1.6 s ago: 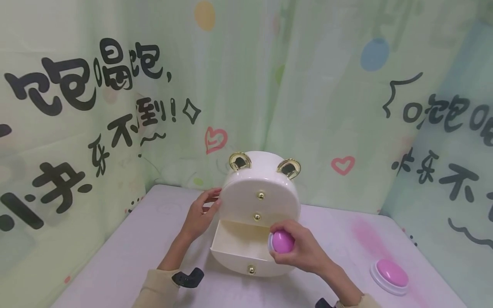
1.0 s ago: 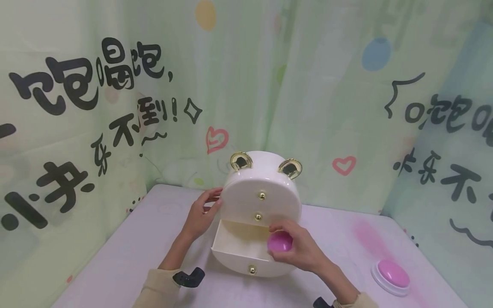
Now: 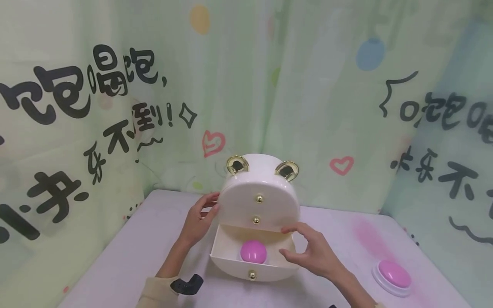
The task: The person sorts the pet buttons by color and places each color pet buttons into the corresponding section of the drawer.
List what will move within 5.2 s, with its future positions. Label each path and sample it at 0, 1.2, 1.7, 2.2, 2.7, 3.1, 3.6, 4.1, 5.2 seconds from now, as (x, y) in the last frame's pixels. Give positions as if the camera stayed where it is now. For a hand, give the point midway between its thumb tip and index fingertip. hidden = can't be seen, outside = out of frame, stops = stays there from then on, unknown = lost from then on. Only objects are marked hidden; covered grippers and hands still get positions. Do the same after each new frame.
pink pet button with white base: (393, 276) (393, 276) (393, 276) (393, 276) (393, 276) (389, 270) (389, 271) (389, 270) (377, 258)
right hand: (288, 240) (320, 244) (337, 247) (357, 251) (372, 253) (379, 255) (381, 258) (381, 259) (370, 248)

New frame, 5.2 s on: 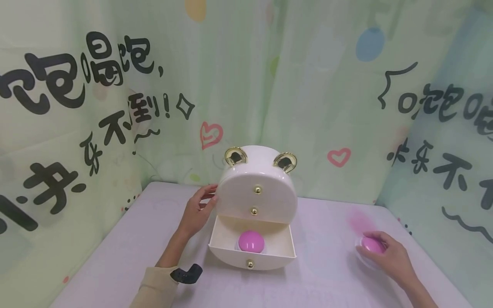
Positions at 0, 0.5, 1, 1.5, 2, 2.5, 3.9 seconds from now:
pink pet button with white base: (372, 247) (363, 245) (355, 244) (347, 243) (335, 240) (324, 238) (289, 235)
right hand: (365, 239) (357, 236) (347, 235) (339, 235) (329, 233) (317, 231) (285, 233)

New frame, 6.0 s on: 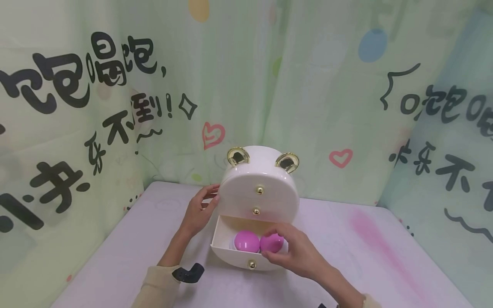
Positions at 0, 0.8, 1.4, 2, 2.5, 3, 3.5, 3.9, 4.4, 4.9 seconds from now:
white drawer with gold knob: (253, 246) (253, 246) (253, 246) (253, 246) (254, 246) (254, 246) (253, 241) (254, 237) (254, 233) (254, 229)
right hand: (271, 244) (268, 252) (262, 257) (258, 268) (259, 266) (259, 265) (259, 255) (260, 248) (261, 240) (262, 234)

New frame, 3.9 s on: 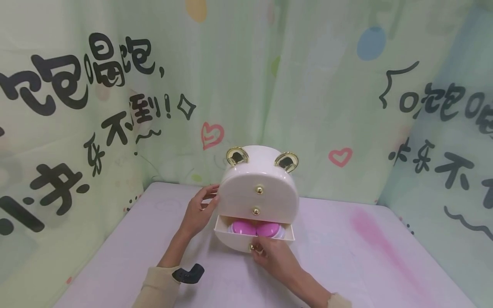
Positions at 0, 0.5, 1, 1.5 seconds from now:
white drawer with gold knob: (253, 237) (254, 233) (253, 229) (253, 226)
right hand: (260, 247) (261, 240) (262, 234) (261, 231)

